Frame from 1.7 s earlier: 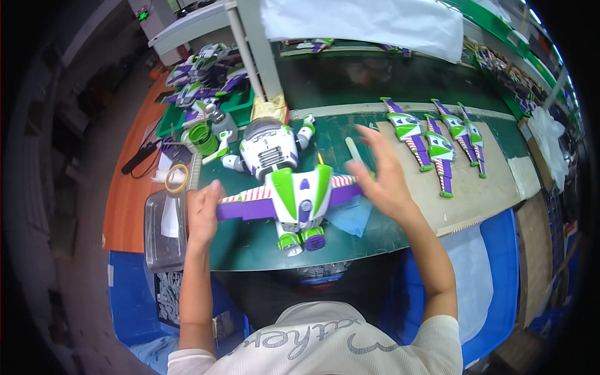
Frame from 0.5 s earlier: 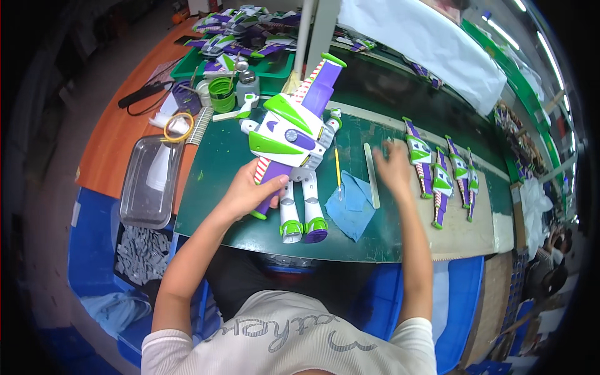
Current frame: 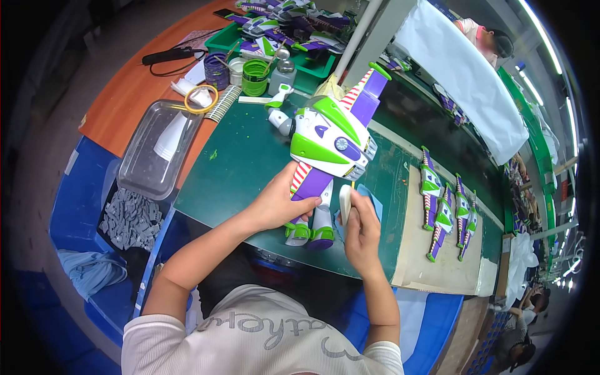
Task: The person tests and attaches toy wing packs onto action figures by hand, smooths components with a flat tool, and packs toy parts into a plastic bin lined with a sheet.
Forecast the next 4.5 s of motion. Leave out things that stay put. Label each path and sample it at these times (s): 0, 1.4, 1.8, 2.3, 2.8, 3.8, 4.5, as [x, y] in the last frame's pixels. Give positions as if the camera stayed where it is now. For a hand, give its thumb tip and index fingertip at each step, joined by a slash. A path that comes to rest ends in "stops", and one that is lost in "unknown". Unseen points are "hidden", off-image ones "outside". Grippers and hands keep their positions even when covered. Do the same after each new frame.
white, green and purple toy wing pack: [330, 139] [316, 203] [297, 236] [294, 241] [286, 241] [280, 234] [285, 226]
flat pale file stick: [345, 203] [364, 208] [358, 219] [353, 221] [348, 224] [346, 232] [336, 228]
left hand: [320, 202]/[313, 177] [295, 218]/[302, 182] [306, 203]/[316, 201] [303, 203]/[314, 205] [297, 204]/[308, 207] [289, 197]/[299, 198] [281, 188]/[290, 180]
right hand: [348, 213]/[351, 189] [351, 201]/[347, 186] [352, 227]/[337, 205] [345, 232]/[320, 212] [341, 231]/[316, 211] [337, 242]/[322, 219] [329, 236]/[313, 209]

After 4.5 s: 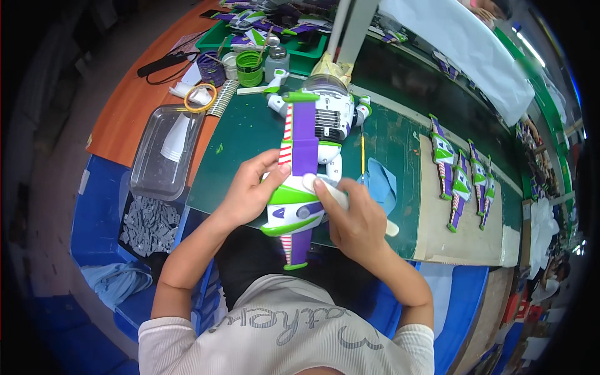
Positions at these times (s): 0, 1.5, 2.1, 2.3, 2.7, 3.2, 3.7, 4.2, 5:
white, green and purple toy wing pack: [295, 206] [296, 182] [293, 155] [317, 177] [311, 162] [312, 108] [324, 111] [319, 108] [331, 102]
flat pale file stick: [349, 203] [388, 172] stops
left hand: [285, 169]/[295, 161] [296, 186]/[294, 161] [271, 161]/[280, 144] [301, 173]/[302, 156] [317, 151]/[326, 118] [279, 101]/[268, 92] [307, 107]/[305, 101] [243, 75]/[256, 71] [310, 105]/[298, 92]
right hand: [342, 212]/[320, 185] [361, 157]/[349, 154] [379, 205]/[390, 175] [375, 192]/[375, 152] [330, 199]/[305, 142] [333, 137]/[317, 87] [329, 88]/[329, 76] [328, 86]/[329, 77] [350, 108]/[367, 98]

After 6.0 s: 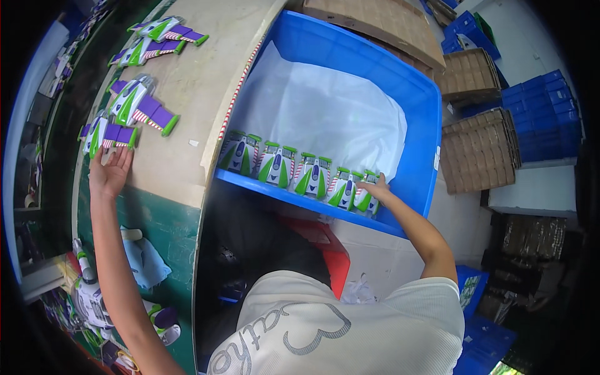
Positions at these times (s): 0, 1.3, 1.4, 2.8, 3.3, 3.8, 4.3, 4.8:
white, green and purple toy wing pack: [97, 134] [118, 334] [114, 346] [97, 298] [96, 308] [89, 304] [92, 314] [281, 122]
left hand: [106, 146]/[118, 149] [108, 363]/[121, 360] [110, 365]/[114, 349] [102, 309]/[101, 301] [114, 338]/[106, 328] [94, 321]/[85, 317] [104, 320]/[100, 330] [167, 240]/[152, 215]
right hand: [358, 186]/[384, 175] [129, 342]/[110, 324] [118, 355]/[105, 339] [83, 311]/[75, 307] [81, 311]/[76, 305] [64, 279]/[60, 271] [88, 297]/[82, 281] [287, 94]/[279, 95]

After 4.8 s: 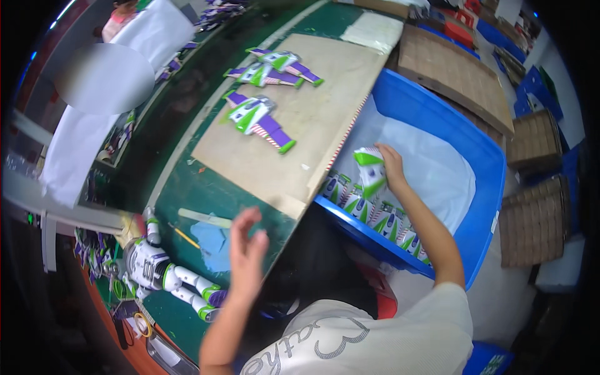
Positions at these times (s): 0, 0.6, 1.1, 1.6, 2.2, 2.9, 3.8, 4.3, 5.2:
white, green and purple toy wing pack: [370, 171] [341, 175] hidden hidden hidden hidden hidden hidden [341, 164]
white, green and purple toy wing pack: [250, 113] [243, 120] [218, 205] [162, 271] [160, 295] [163, 260] [153, 261] [148, 261] [270, 241]
left hand: [268, 233]/[257, 212] [262, 148]/[262, 147] [153, 247]/[170, 256] [120, 300]/[127, 280] [136, 308]/[146, 300] [147, 280]/[152, 272] [124, 294]/[121, 283] [144, 280]/[132, 277] [218, 228]/[216, 214]
right hand: [379, 148]/[372, 147] [341, 143]/[342, 141] [240, 137]/[239, 138] [142, 282]/[137, 263] [159, 315]/[138, 299] [136, 269]/[125, 263] [130, 259]/[126, 253] [147, 246]/[140, 235] [257, 227]/[261, 213]

